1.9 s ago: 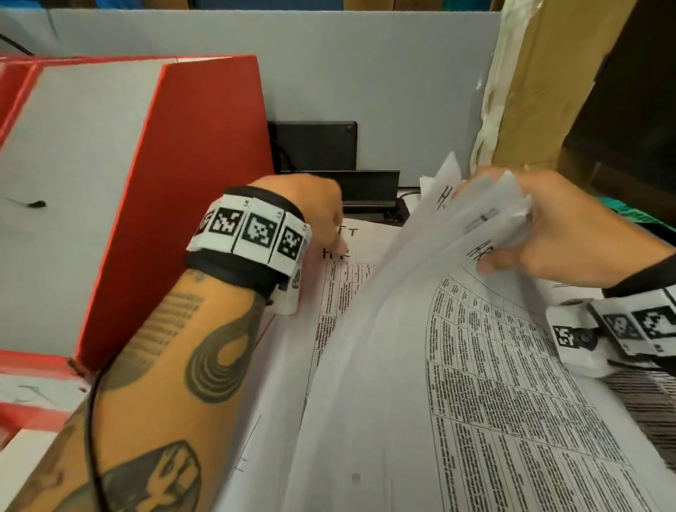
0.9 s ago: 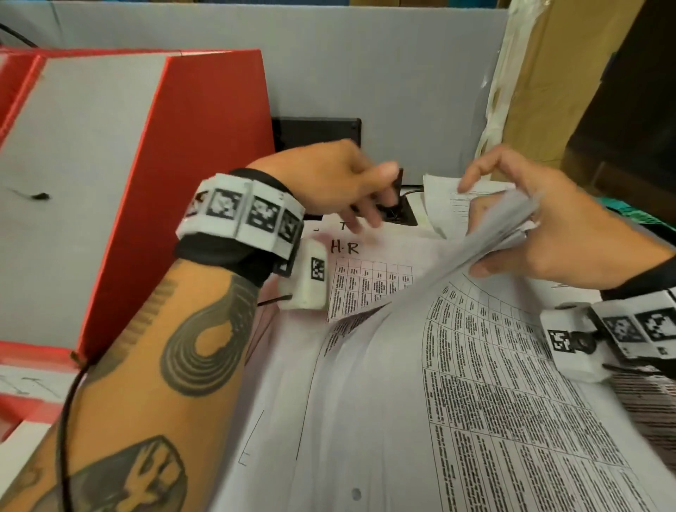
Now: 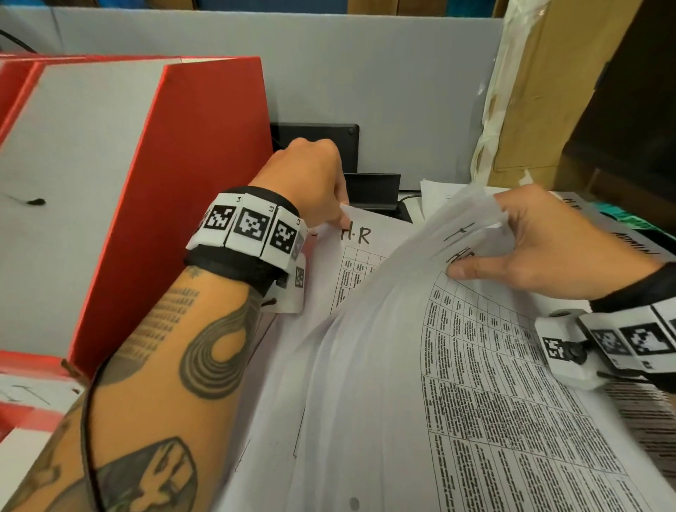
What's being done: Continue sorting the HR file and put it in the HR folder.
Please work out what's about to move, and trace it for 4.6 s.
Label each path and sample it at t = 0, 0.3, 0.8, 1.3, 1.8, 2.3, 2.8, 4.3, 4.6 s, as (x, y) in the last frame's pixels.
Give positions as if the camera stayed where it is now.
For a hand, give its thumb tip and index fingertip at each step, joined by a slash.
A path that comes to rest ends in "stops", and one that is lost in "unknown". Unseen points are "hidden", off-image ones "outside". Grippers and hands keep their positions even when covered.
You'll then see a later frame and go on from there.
stack of printed sheets marked HR: (454, 380) (455, 375) (459, 386) (460, 388) (460, 383) (461, 376) (456, 375) (440, 207) (476, 56)
left hand: (352, 224)/(342, 207) (359, 216)/(359, 202) (400, 181)/(376, 215) (355, 236)/(343, 218) (394, 187)/(397, 187) (403, 237)/(376, 213) (407, 207)/(398, 200) (412, 79)/(375, 87) outside
right hand: (459, 277)/(430, 247) (442, 283)/(429, 252) (461, 290)/(442, 211) (454, 285)/(437, 265) (440, 283)/(441, 259) (438, 266)/(441, 249) (442, 292)/(447, 274) outside (594, 37)/(603, 7)

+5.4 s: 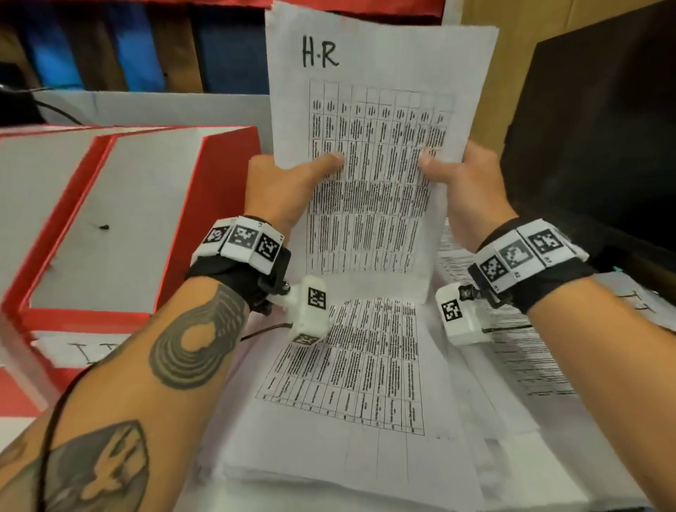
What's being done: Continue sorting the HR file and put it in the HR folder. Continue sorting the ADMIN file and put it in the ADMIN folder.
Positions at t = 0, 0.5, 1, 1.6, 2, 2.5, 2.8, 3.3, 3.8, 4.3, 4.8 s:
stack of printed sheets marked HR: (370, 169) (395, 158) (425, 137) (431, 171) (429, 175) (445, 198) (452, 213) (455, 220) stops
sorted pile of ADMIN papers: (454, 264) (454, 264) (454, 264) (475, 267) (466, 268) (492, 261) (496, 262) (490, 262) (486, 262) (512, 249) (512, 249)
left hand: (340, 153)/(325, 148) (337, 177)/(323, 176) (363, 153)/(339, 154) (380, 180)/(362, 180) (380, 187)/(366, 185) (396, 210)/(385, 205) (401, 226)/(387, 225) (417, 232)/(406, 238) (388, 211)/(372, 217) (320, 263)/(320, 243) (306, 238)/(306, 238)
right hand: (420, 158)/(419, 139) (419, 170)/(423, 149) (441, 184)/(438, 181) (477, 276)/(456, 250) (475, 276)/(450, 243) (485, 249)/(494, 234) (486, 254)/(492, 239) (481, 256)/(484, 243) (468, 250)/(464, 241) (393, 270)/(393, 255) (364, 285)/(364, 258)

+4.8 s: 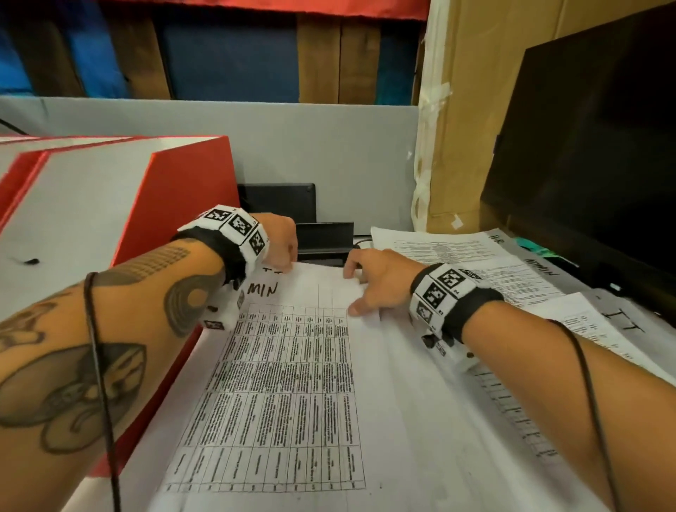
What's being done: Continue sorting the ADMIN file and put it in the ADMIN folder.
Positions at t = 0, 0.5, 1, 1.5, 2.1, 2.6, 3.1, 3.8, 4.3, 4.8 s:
stack of printed sheets marked ADMIN: (283, 380) (349, 360) (387, 355) (402, 373) (400, 367) (402, 360) (381, 367) (374, 336) (357, 368) (366, 348)
left hand: (284, 260)/(284, 259) (320, 269)/(311, 262) (299, 254)/(304, 245) (290, 242)/(294, 247) (307, 231)/(300, 247) (303, 242)/(304, 232) (308, 231)/(300, 230) (291, 229)/(300, 229) (317, 231)/(303, 230) (308, 223)/(301, 209)
right hand: (347, 313)/(347, 281) (406, 269)/(387, 247) (428, 264)/(420, 259) (421, 274)/(401, 265) (376, 272)/(378, 249) (381, 247)/(368, 241) (346, 256)/(339, 239) (355, 224)/(358, 222) (332, 270)/(331, 230) (363, 245)/(364, 226)

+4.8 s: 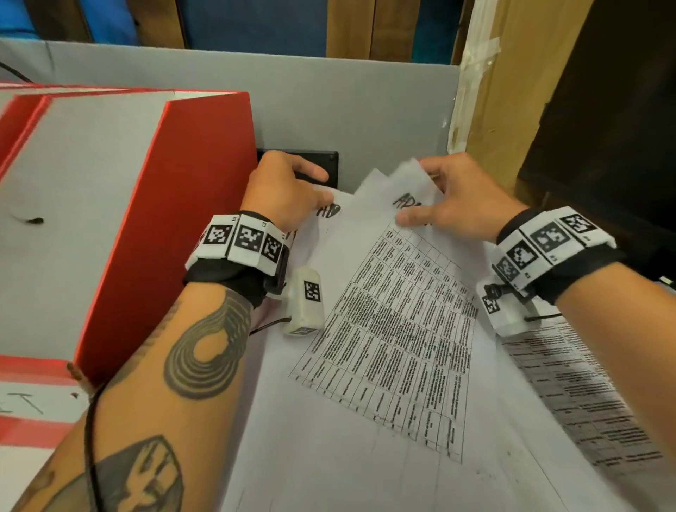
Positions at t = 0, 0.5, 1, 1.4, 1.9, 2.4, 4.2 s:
stack of printed sheets marked ADMIN: (396, 333) (400, 322) (400, 361) (394, 315) (389, 313) (392, 332) (404, 145)
left hand: (335, 193)/(328, 177) (302, 233)/(328, 218) (322, 205)/(317, 214) (343, 207)/(344, 205) (338, 174)/(327, 182) (345, 178)/(345, 179) (333, 60)/(301, 43)
right hand: (396, 221)/(398, 199) (410, 219)/(416, 202) (398, 239)/(397, 226) (385, 212)/(397, 208) (389, 207)/(398, 199) (391, 229)/(385, 213) (510, 29)/(494, 49)

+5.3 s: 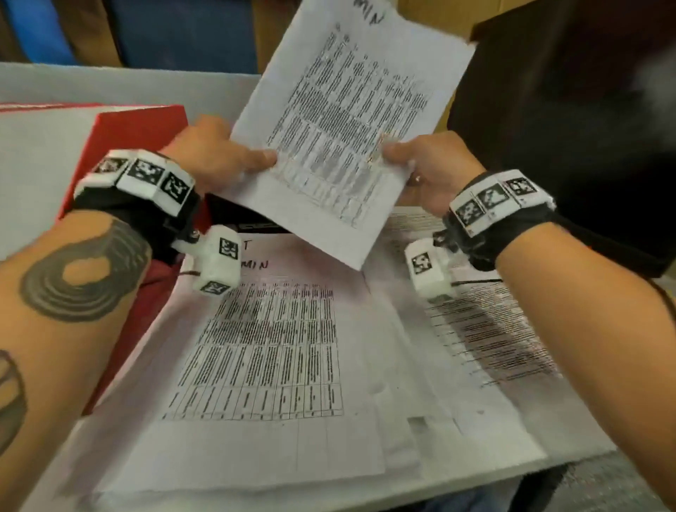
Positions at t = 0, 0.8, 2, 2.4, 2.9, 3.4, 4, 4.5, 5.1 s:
stack of printed sheets marked ADMIN: (349, 132) (405, 182) (438, 238) (414, 228) stops
single printed sheet marked ADMIN: (269, 343) (269, 343) (269, 343) (269, 343) (268, 337) (270, 327) (374, 288) (354, 139) (391, 211)
sorted pile of IT papers: (496, 333) (494, 331) (492, 348) (482, 315) (499, 318) (499, 318) (499, 318) (499, 318) (496, 313)
left hand: (278, 151)/(255, 154) (335, 185)/(316, 180) (405, 251)/(378, 242) (305, 260)/(292, 241) (237, 266)/(237, 249) (234, 219)/(243, 224) (306, 190)/(297, 202) (289, 159)/(262, 166) (348, 204)/(332, 200)
right hand: (383, 152)/(388, 156) (475, 306)/(444, 264) (476, 289)/(434, 257) (458, 261)/(428, 254) (341, 257)/(330, 246) (320, 259)/(320, 243) (364, 217)/(365, 213) (449, 266)/(447, 241) (474, 280)/(447, 264)

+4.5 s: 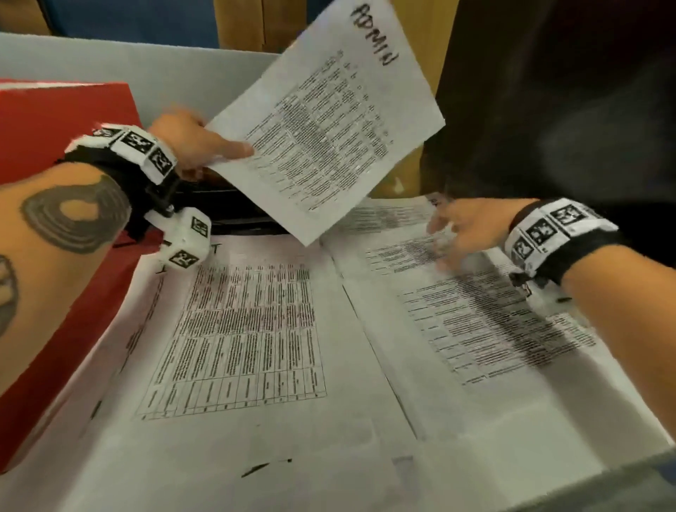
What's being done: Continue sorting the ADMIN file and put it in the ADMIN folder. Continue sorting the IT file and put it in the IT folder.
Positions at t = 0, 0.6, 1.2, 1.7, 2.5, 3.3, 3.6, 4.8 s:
single printed sheet marked ADMIN: (327, 127) (371, 213) (404, 228) (426, 226) (426, 226) (426, 226) (426, 226) hidden
stack of printed sheets marked IT: (243, 333) (243, 333) (243, 333) (243, 333) (240, 322) (299, 345) (264, 350) (263, 349)
sorted pile of IT papers: (491, 322) (486, 319) (482, 325) (474, 309) (444, 328) stops
left hand: (256, 149)/(225, 157) (325, 200)/(307, 195) (382, 238)/(377, 231) (330, 200)/(321, 213) (211, 224)/(205, 222) (186, 233)/(174, 225) (258, 220)/(249, 223) (235, 197)/(233, 190)
right hand: (436, 268)/(434, 239) (463, 284)/(434, 267) (457, 270)/(423, 264) (451, 258)/(426, 254) (298, 274)/(298, 225) (304, 245)/(310, 237) (291, 247)/(301, 233) (286, 239)/(277, 227)

